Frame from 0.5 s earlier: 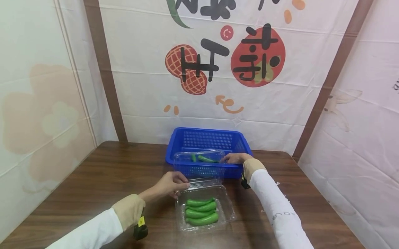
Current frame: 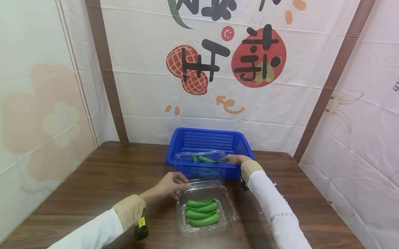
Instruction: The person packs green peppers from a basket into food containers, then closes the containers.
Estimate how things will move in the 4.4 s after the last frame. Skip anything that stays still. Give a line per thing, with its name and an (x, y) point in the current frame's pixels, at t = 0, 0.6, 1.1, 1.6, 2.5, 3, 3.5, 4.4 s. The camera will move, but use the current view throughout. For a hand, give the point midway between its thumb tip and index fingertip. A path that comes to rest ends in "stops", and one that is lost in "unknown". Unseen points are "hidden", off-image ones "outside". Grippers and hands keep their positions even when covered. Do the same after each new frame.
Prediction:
green pepper: hidden hidden (228, 158) (227, 151) (232, 153) (237, 158) (239, 168) (218, 189)
right hand: (214, 164) (219, 164) (220, 160) (218, 153) (222, 155) (227, 159) (227, 172) (205, 196)

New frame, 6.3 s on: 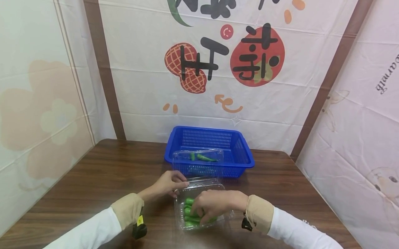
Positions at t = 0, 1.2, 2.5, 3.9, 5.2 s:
right hand: (190, 222) (207, 218) (192, 215) (198, 191) (214, 159)

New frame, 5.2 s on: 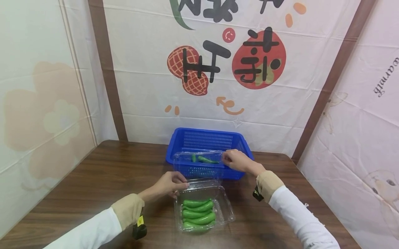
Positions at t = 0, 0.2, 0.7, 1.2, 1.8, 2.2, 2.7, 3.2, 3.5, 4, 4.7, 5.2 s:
green pepper: hidden hidden hidden hidden hidden hidden (220, 160) (219, 160) (218, 158) (225, 153) (235, 155) (225, 168)
right hand: (215, 161) (210, 161) (205, 164) (208, 166) (208, 166) (208, 165) (210, 163) (214, 158) (216, 154) (223, 151) (233, 151) (223, 162)

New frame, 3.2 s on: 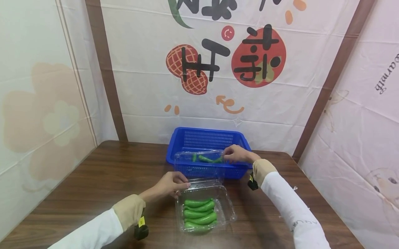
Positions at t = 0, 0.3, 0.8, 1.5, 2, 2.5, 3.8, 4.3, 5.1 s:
green pepper: (219, 160) (218, 157) (225, 152) (235, 154) (225, 168) (216, 179) (195, 201) (197, 203) (197, 205)
right hand: (214, 158) (215, 154) (223, 150) (233, 151) (222, 161) (210, 173) (180, 204) (187, 204) (186, 207)

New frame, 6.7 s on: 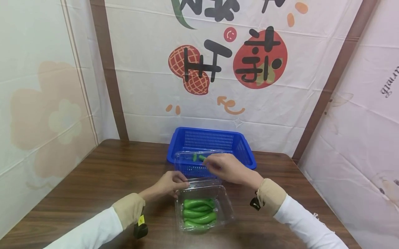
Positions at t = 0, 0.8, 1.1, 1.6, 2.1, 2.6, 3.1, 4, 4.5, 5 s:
green pepper: hidden hidden hidden hidden hidden hidden hidden (214, 161) (213, 159) (217, 152)
right hand: (197, 166) (218, 139) (207, 151) (201, 163) (202, 163) (201, 163) (204, 164) (207, 164) (212, 160) (215, 157)

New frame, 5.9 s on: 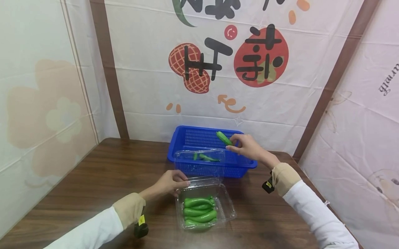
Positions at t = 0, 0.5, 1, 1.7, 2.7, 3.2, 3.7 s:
green pepper: (225, 140) (212, 156) (202, 173) (197, 213) stops
right hand: (219, 147) (209, 164) (198, 179) (197, 214) (195, 215) (195, 206) (198, 190)

